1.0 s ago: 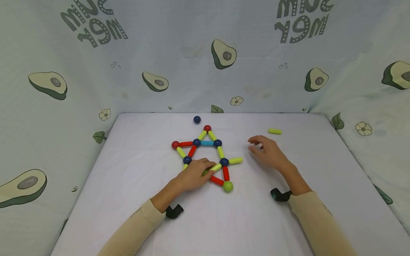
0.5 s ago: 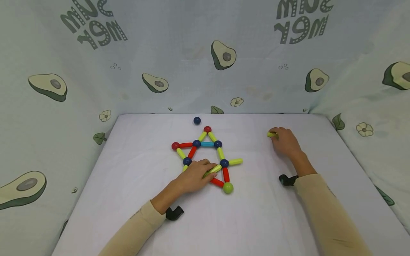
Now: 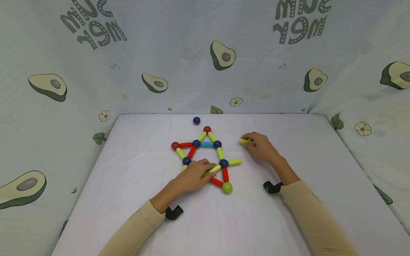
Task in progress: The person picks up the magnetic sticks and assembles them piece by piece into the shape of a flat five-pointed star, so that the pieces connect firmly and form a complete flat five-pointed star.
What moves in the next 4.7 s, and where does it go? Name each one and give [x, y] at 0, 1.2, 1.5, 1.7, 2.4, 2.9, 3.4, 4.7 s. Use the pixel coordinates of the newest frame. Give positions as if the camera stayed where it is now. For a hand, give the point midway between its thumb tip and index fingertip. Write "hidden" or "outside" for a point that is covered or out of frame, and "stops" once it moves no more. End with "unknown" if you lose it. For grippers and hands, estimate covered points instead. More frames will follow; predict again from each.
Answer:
lime green magnetic stick: [246, 142] [228, 146] [228, 146] [228, 146] [228, 146] [228, 146] [228, 146] [229, 149]
dark blue magnetic ball: [197, 121] [197, 121] [196, 121] [200, 125] [238, 137] [246, 150] [238, 147] [238, 151]
left hand: [224, 172] [224, 172] [224, 172] [224, 172] [224, 172] [224, 171] [231, 166] [240, 159]
right hand: [252, 142] [207, 122] [203, 124] [205, 126] [244, 138] [253, 151] [246, 147] [247, 152]

